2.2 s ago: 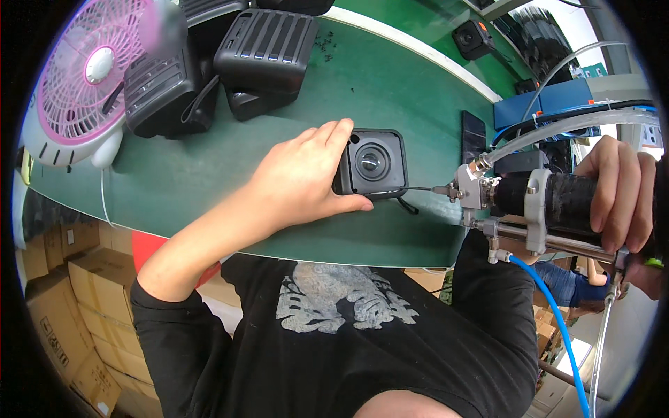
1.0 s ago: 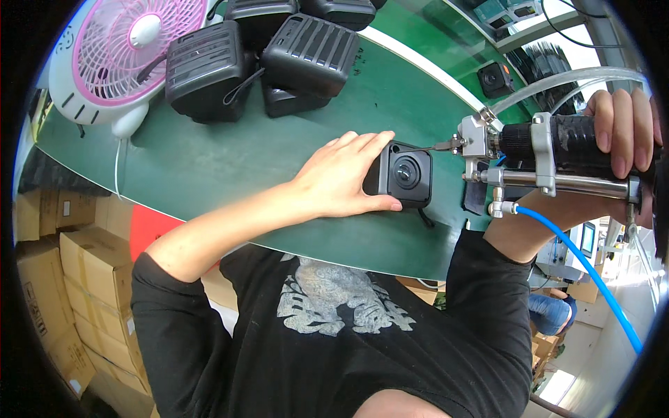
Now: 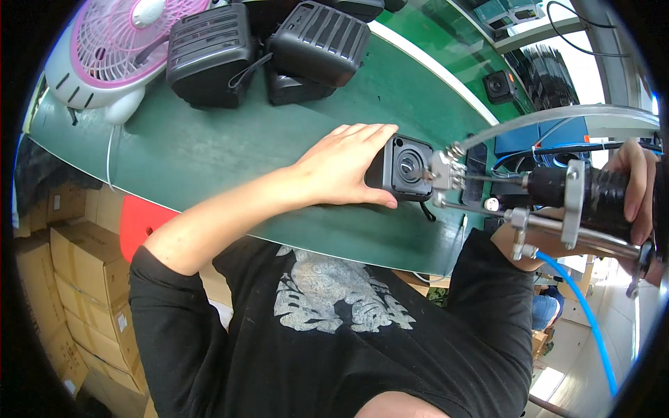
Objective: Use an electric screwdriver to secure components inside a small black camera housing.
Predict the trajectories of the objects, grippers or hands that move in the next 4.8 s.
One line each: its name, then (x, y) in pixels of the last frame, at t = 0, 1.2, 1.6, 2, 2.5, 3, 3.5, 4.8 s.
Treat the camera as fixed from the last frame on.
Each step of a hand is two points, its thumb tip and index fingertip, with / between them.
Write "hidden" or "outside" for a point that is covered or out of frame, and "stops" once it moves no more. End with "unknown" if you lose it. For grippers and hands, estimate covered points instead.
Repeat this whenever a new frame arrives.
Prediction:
electric screwdriver with screw feeder: hidden (627, 138) (599, 126) (608, 153) (627, 148) (622, 153) (609, 142) (555, 99)
small black housing with strap: (402, 167) (417, 172) (468, 118) (501, 80) (506, 88) stops
small black housing with strap: hidden (530, 17) (472, 13) (442, 15) (424, 17) (430, 21) hidden (466, 40)
left hand: (390, 203)/(396, 125) (379, 195)/(410, 133) (382, 122)/(431, 102) (448, 59)/(447, 19) (374, 13)/(400, 20) (382, 9)/(404, 21) (390, 110)/(430, 56) (377, 195)/(384, 122)

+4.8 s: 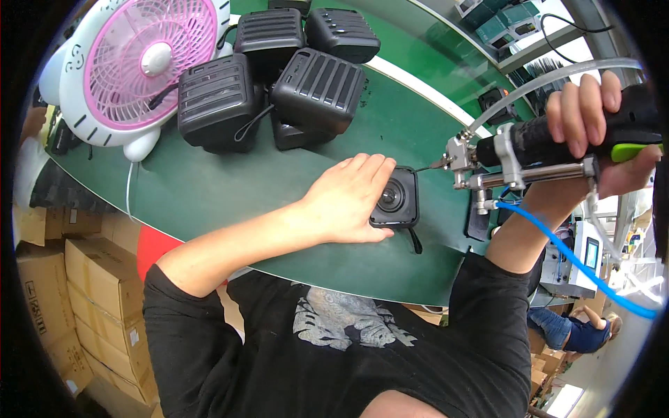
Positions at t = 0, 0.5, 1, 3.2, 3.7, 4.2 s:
electric screwdriver with screw feeder: (535, 141) (580, 171) hidden hidden (521, 218) (595, 203)
small black housing with strap: (394, 196) (404, 205) (407, 205) hidden (413, 195) (416, 197)

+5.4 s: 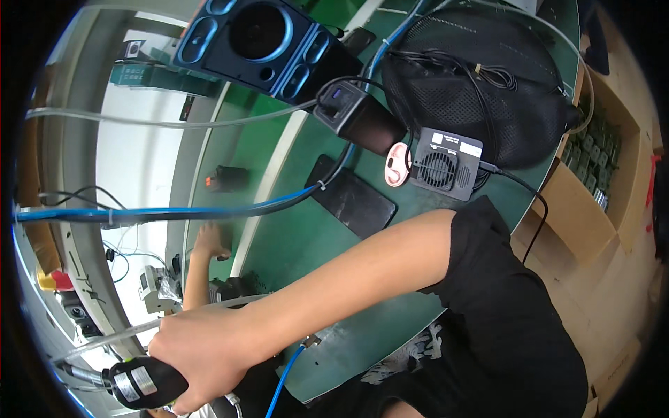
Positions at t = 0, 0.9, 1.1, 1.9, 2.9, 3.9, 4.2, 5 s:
electric screwdriver with screw feeder: (172, 376) (172, 362) (172, 325) (183, 343) (169, 344) (235, 364) (183, 358) (222, 349)
small black housing with strap: (221, 247) (212, 239) (216, 257) (268, 381) (266, 382) (270, 376) (272, 373) (267, 379)
left hand: (232, 250)/(221, 220) (217, 265)/(186, 235) (270, 314)/(232, 279) (339, 317)/(286, 296) (340, 315)/(294, 295) (345, 306)/(294, 286) (343, 310)/(288, 284) (345, 315)/(293, 285)
right hand: (187, 402)/(186, 359) (189, 399)/(183, 352) (180, 374)/(169, 324) (99, 387)/(121, 350) outside/(97, 387) outside/(171, 380) outside/(134, 389) (155, 397)/(177, 376)

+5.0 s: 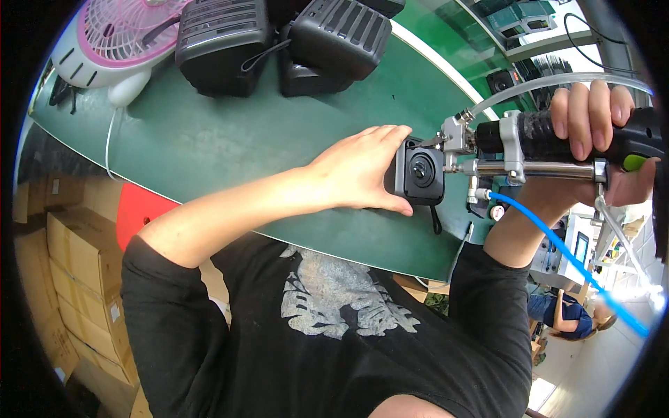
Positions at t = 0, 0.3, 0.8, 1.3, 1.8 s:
electric screwdriver with screw feeder: (538, 134) (597, 165) (579, 208) (543, 201) (586, 97)
small black housing with strap: (416, 171) (414, 168) (411, 167) (414, 167) (399, 132)
left hand: (402, 210)/(404, 127) (400, 207)/(403, 127) (399, 203)/(400, 125) (399, 202)/(401, 128) (400, 146)/(430, 95)

